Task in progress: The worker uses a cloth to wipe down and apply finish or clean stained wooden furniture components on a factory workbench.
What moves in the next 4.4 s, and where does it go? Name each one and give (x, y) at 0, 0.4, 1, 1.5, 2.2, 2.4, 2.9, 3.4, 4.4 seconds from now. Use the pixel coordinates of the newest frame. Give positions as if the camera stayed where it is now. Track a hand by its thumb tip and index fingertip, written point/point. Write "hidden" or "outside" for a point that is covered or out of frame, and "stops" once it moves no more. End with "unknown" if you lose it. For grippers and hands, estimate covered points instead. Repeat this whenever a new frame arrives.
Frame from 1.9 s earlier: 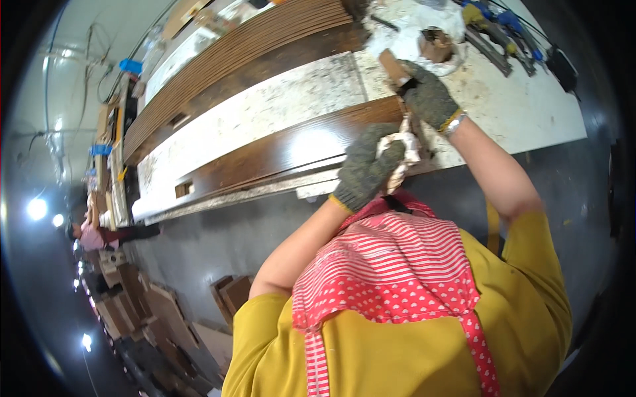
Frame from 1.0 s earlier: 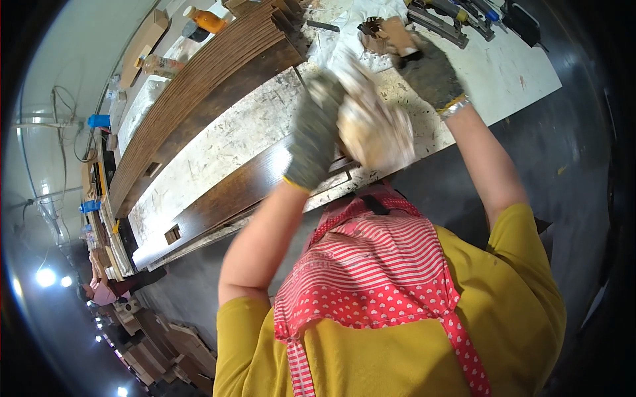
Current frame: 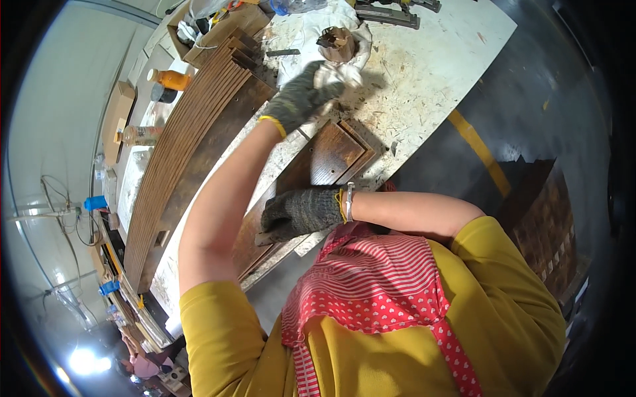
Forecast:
stained white cloth: (330, 79) (349, 96) (345, 110) (283, 99) stops
small sanding pad: (266, 238) (266, 235) (263, 235) (273, 211) (285, 130) (303, 104) (319, 109) (329, 104) (311, 111)
stained wooden plank with slot: (254, 226) (254, 226) (254, 226) (254, 226) (249, 229) (257, 221) (265, 214) (270, 211) (271, 199)
left hand: (343, 97)/(345, 88) (349, 108)/(347, 87) (332, 122)/(343, 100) (128, 251)/(125, 244) (221, 299)/(209, 295) (225, 294)/(213, 288) (230, 290)/(218, 285) (227, 290)/(217, 285) (206, 269)/(205, 266)
right hand: (271, 242)/(271, 229) (271, 242)/(271, 231) (284, 249)/(261, 236) (275, 209)/(275, 205) (299, 141)/(289, 122) (318, 118)/(307, 101) (330, 113)/(322, 102) (340, 104)/(330, 100) (325, 120)/(317, 106)

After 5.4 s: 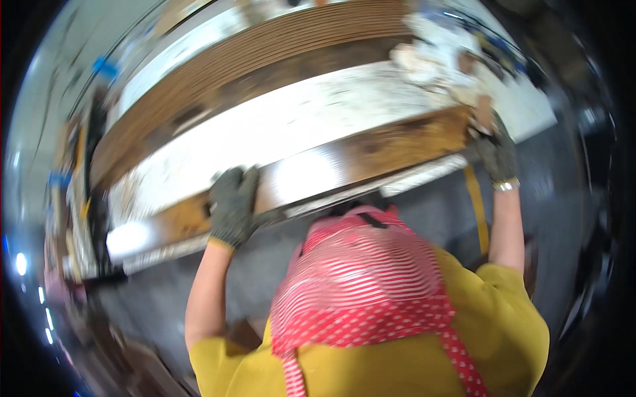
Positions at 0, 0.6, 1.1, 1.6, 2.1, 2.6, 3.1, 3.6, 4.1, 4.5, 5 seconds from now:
small sanding pad: (483, 113) (488, 110) (490, 149) (491, 144) (484, 147) (474, 150) (453, 157) (439, 161) (420, 167) (411, 174) (387, 180)
stained wooden plank with slot: (283, 183) (388, 140) (386, 143) (390, 141) (392, 143) (393, 145) (357, 155) (321, 165) (312, 168) (304, 174) (294, 180)
left hand: (282, 212)/(258, 169) (386, 171)/(379, 125) (385, 172)/(374, 124) (390, 172)/(375, 123) (396, 172)/(383, 123) (390, 174)/(389, 126) unknown
right hand: (491, 125)/(480, 106) (489, 118)/(486, 103) (495, 152)/(492, 137) (487, 152)/(494, 135) (476, 153)/(488, 140) (461, 155)/(475, 141) (443, 162)/(460, 148) (428, 166)/(446, 151) (409, 172)/(427, 157) (394, 177)/(416, 165) (361, 186)/(382, 173)

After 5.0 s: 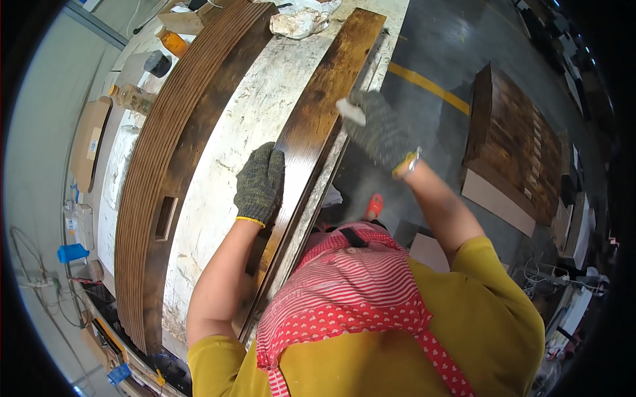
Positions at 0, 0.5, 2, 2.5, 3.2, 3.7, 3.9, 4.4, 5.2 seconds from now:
small sanding pad: (351, 111) (333, 159) (308, 204) (289, 251) (303, 219) (267, 281) (259, 314) (268, 281) (239, 359)
stained wooden plank with slot: (290, 184) (274, 205) (274, 211) (270, 226) (258, 254) (248, 266) (246, 273) (241, 290) (236, 301)
left hand: (278, 156)/(270, 148) (249, 183)/(235, 165) (243, 250)/(239, 235) (245, 245)/(246, 238) (215, 323)/(208, 309) (210, 327)/(205, 316) (212, 326)/(208, 315) (215, 324)/(211, 311) (211, 357)/(201, 341)
right hand: (339, 134)/(343, 110) (326, 173)/(328, 154) (299, 219)/(304, 200) (282, 262)/(284, 244) (293, 231)/(301, 212) (267, 290)/(261, 278) (260, 316)/(252, 309) (264, 288)/(267, 275) (242, 358)/(237, 350)

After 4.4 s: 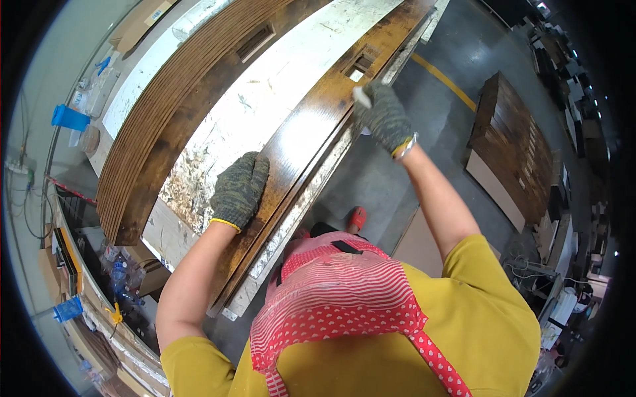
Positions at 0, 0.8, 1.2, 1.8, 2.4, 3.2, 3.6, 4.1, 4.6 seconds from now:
small sanding pad: (362, 97) (278, 226) (300, 184) (256, 266) (236, 287) (225, 298) (217, 324) (186, 295) hidden
stained wooden plank with slot: (323, 111) (311, 124) (302, 132) (287, 156) (269, 181) (251, 204) (250, 206) (266, 174) (248, 215)
left hand: (265, 162)/(254, 158) (226, 235)/(215, 213) (217, 229)/(209, 216) (219, 226)/(213, 214) (222, 223)/(218, 206) (218, 246)/(219, 222) (215, 244)/(219, 224) (279, 281)/(257, 244) (271, 267)/(245, 239)
right hand: (355, 106)/(362, 91) (286, 222)/(283, 205) (301, 192)/(305, 183) (260, 263)/(263, 249) (239, 287)/(247, 284) (225, 301)/(232, 294) (213, 331)/(215, 313) (194, 292)/(186, 291) (181, 276)/(178, 275)

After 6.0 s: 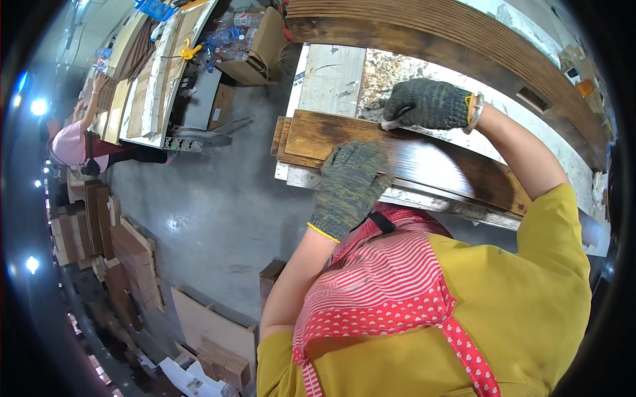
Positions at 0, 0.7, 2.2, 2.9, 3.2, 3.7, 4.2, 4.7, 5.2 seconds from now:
small sanding pad: (390, 123) (450, 132) (407, 127) (453, 143) (522, 172) (531, 165) (553, 191) (560, 195) (568, 200)
stained wooden plank with slot: (447, 167) (500, 196) (493, 189) (510, 191) (510, 192) (518, 187) (525, 197) (522, 194) (544, 205)
left hand: (387, 181)/(384, 160) (383, 163)/(373, 143) (384, 155)/(370, 151) (422, 150)/(402, 147) (416, 146)/(398, 138) (469, 182)/(458, 163) (481, 175)/(461, 171) (472, 172)/(450, 158) unknown
right hand: (390, 124)/(385, 117) (453, 134)/(452, 128) (413, 125)/(404, 118) (461, 144)/(450, 136) (527, 178)/(523, 172) (535, 168)/(529, 156) (556, 194)/(551, 187) (563, 199)/(561, 192) (569, 205)/(568, 201)

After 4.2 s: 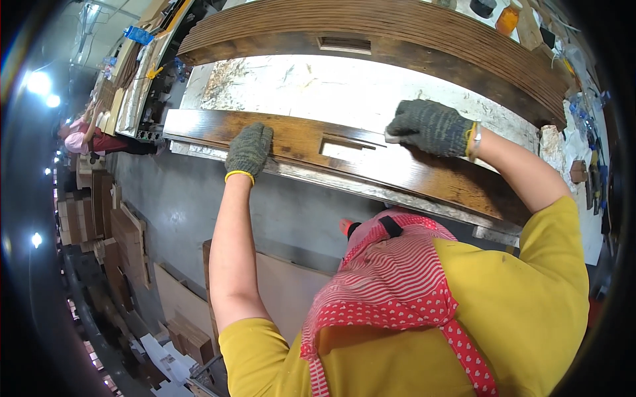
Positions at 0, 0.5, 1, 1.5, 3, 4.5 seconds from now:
stained white cloth: (553, 147) (553, 147) (553, 147) (553, 147) (553, 147) (573, 166)
small sanding pad: (394, 137) (426, 144) (446, 151) hidden hidden (563, 242)
stained wooden plank with slot: (363, 152) (374, 153) (396, 160) (425, 171) (433, 171) (453, 178)
right hand: (397, 139)/(394, 133) (434, 149)/(428, 141) (449, 157)/(449, 154) (476, 172)/(480, 172) (553, 206)/(556, 204) (558, 251)/(568, 238)

